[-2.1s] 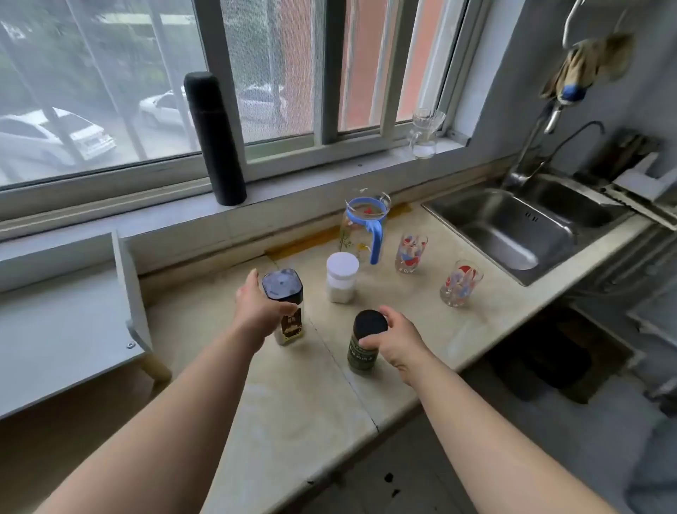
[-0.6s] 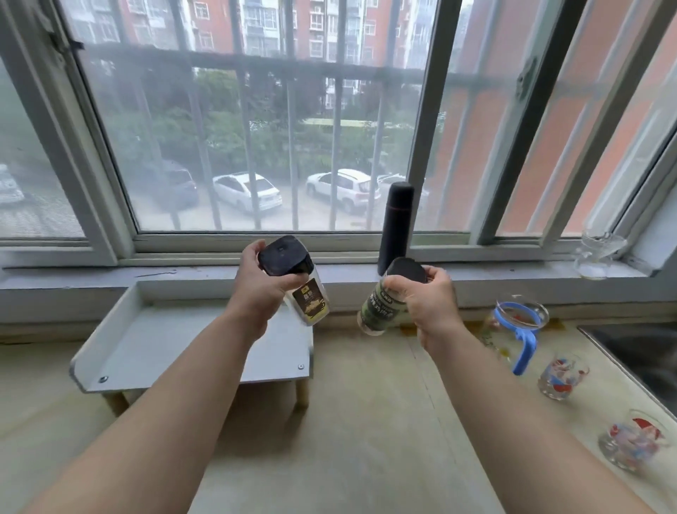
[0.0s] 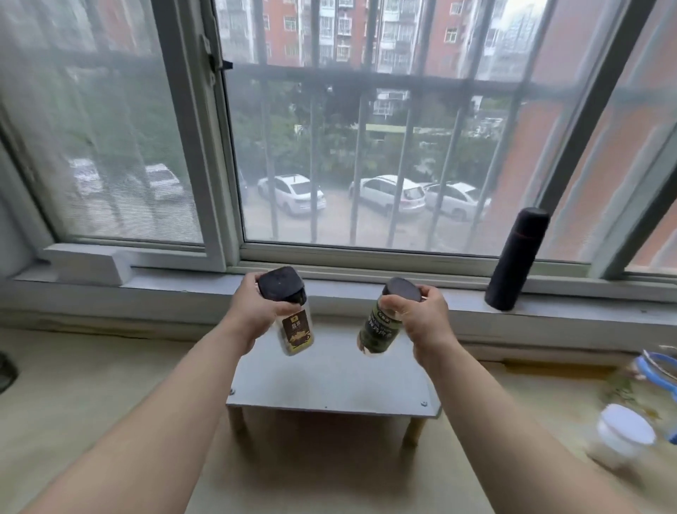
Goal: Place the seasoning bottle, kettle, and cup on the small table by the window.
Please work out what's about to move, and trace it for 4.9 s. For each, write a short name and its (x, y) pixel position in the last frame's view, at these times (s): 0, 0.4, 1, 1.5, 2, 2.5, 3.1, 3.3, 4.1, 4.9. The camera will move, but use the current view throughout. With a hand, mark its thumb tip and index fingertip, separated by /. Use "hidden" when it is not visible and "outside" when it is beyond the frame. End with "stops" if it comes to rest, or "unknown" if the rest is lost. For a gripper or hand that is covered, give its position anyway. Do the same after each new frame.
square seasoning jar with black lid: (289, 311) (263, 307) (263, 297) stops
round green-label seasoning bottle: (385, 317) (337, 313) (314, 297) (294, 299) stops
left hand: (300, 312)/(277, 281) (271, 307)/(261, 275) (265, 293)/(261, 263) (263, 295)/(262, 263) (262, 297)/(262, 264) (258, 298)/(260, 273) (290, 259)/(275, 235) (339, 272)/(332, 254) outside outside/(639, 411)
right hand: (382, 297)/(405, 286) (331, 293)/(355, 283) (306, 281)/(327, 270) (282, 286)/(302, 272) (279, 289)/(297, 274) (282, 294)/(299, 279) (323, 286)/(347, 273) (363, 293)/(388, 282) outside outside

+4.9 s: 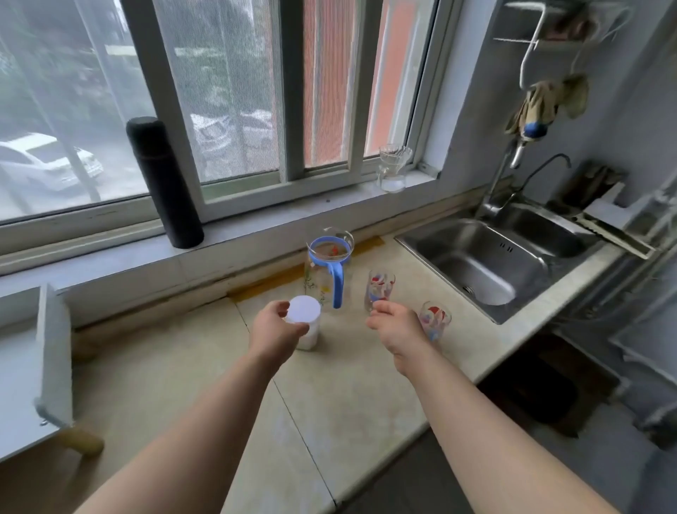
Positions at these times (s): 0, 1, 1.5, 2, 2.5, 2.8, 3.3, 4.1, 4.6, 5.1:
small jar with white lid: (304, 322) (303, 323) (281, 323) (199, 339) outside outside outside outside outside outside
glass pitcher with blue handle: (329, 268) (329, 273) (324, 280) (272, 261) (84, 275) outside outside outside outside outside
left hand: (306, 326)/(287, 302) (313, 322)/(295, 294) (297, 321)/(267, 294) (226, 337)/(161, 309) outside outside outside outside outside outside
right hand: (366, 322)/(374, 305) (327, 274)/(327, 282) (334, 267)/(330, 276) (297, 250)/(289, 268) (68, 270)/(52, 296) outside outside outside outside outside

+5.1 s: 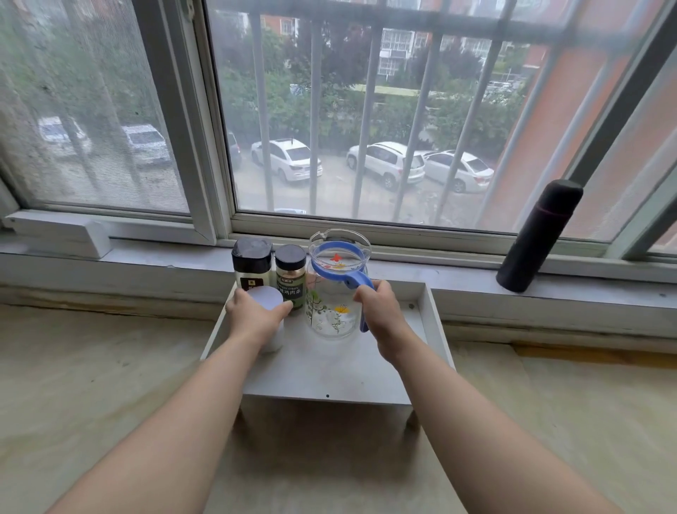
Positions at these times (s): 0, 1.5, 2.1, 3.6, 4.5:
drinking glass with red and blue pattern: outside outside outside outside (594, 374)
left hand: (290, 301)/(241, 289) outside outside outside (675, 395)/(611, 350)
right hand: (352, 294)/(353, 288) outside outside outside outside

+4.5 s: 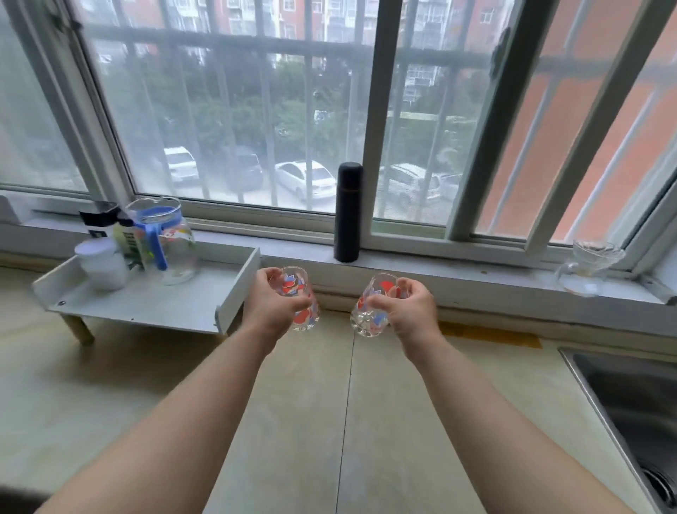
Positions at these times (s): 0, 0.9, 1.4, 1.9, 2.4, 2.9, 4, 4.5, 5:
drinking glass with red and blue pattern: (298, 299) (204, 265) (208, 273) (211, 274) (213, 274) (217, 274) (224, 264) (219, 272) (219, 272)
drinking glass with red and blue pattern: (376, 305) (251, 236) (237, 236) (238, 252) stops
left hand: (311, 301)/(282, 271) (210, 266)/(199, 242) (212, 272)/(203, 251) (215, 272)/(205, 250) (216, 277)/(206, 249) (219, 278)/(208, 251) (221, 259)/(214, 237) (266, 249)/(273, 236) (413, 345)/(426, 332)
right hand: (367, 302)/(393, 280) (233, 228)/(262, 217) (219, 230)/(248, 219) (222, 249)/(244, 232) (227, 251)/(246, 233) (237, 263)/(244, 252) (244, 258)/(252, 247) (314, 273)/(327, 264) (473, 387)/(483, 371)

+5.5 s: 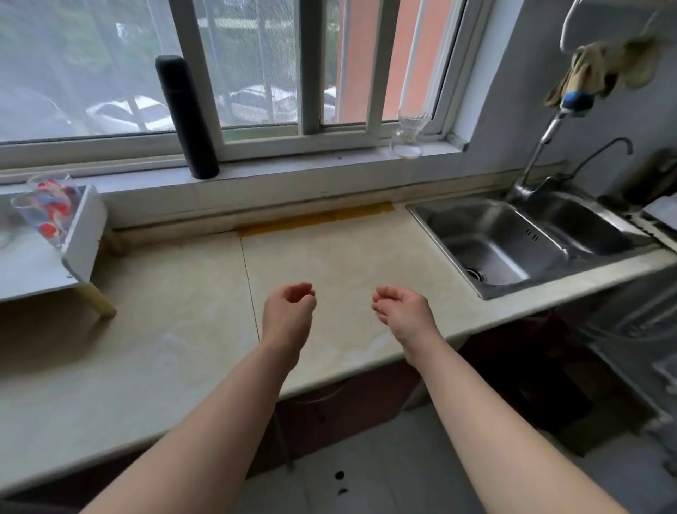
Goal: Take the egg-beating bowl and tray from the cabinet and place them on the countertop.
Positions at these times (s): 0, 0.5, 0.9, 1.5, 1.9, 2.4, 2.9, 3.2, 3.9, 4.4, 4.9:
dark red cabinet door: (344, 408) (344, 408) (344, 408) (346, 412) (365, 431) (385, 451) (454, 481) (497, 495) (524, 468) (527, 473) (503, 373)
left hand: (310, 303)/(314, 287) (271, 391)/(275, 379) (265, 438)/(272, 425) (267, 438)/(264, 423) (289, 447)/(291, 439) (344, 466)/(354, 477) (455, 472)/(451, 461) (489, 446)/(475, 424) (518, 429)/(507, 404) (482, 425)/(473, 406) (386, 419)/(383, 414)
right hand: (376, 307)/(372, 293) (340, 385)/(333, 383) (333, 411)/(328, 398) (336, 419)/(320, 396) (356, 445)/(341, 433) (385, 458)/(384, 431) (464, 486)/(459, 482) (505, 493)/(505, 481) (576, 468)/(566, 455) (535, 438)/(529, 416) (430, 422)/(421, 406)

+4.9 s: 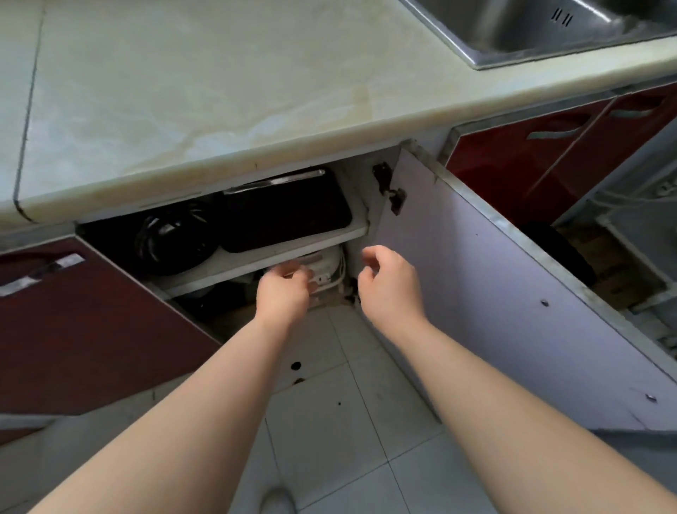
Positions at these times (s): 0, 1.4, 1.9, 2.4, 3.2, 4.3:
steel mixing bowl with whisk: (177, 238) hidden hidden (200, 238) (252, 317) (157, 240)
rectangular steel tray: (284, 210) (281, 213) (291, 214) (307, 229) (371, 309) (656, 201)
right hand: (372, 266)/(362, 248) (286, 246)/(289, 244) (293, 238)/(298, 234) (313, 253)/(320, 250) (394, 324)/(400, 323) outside

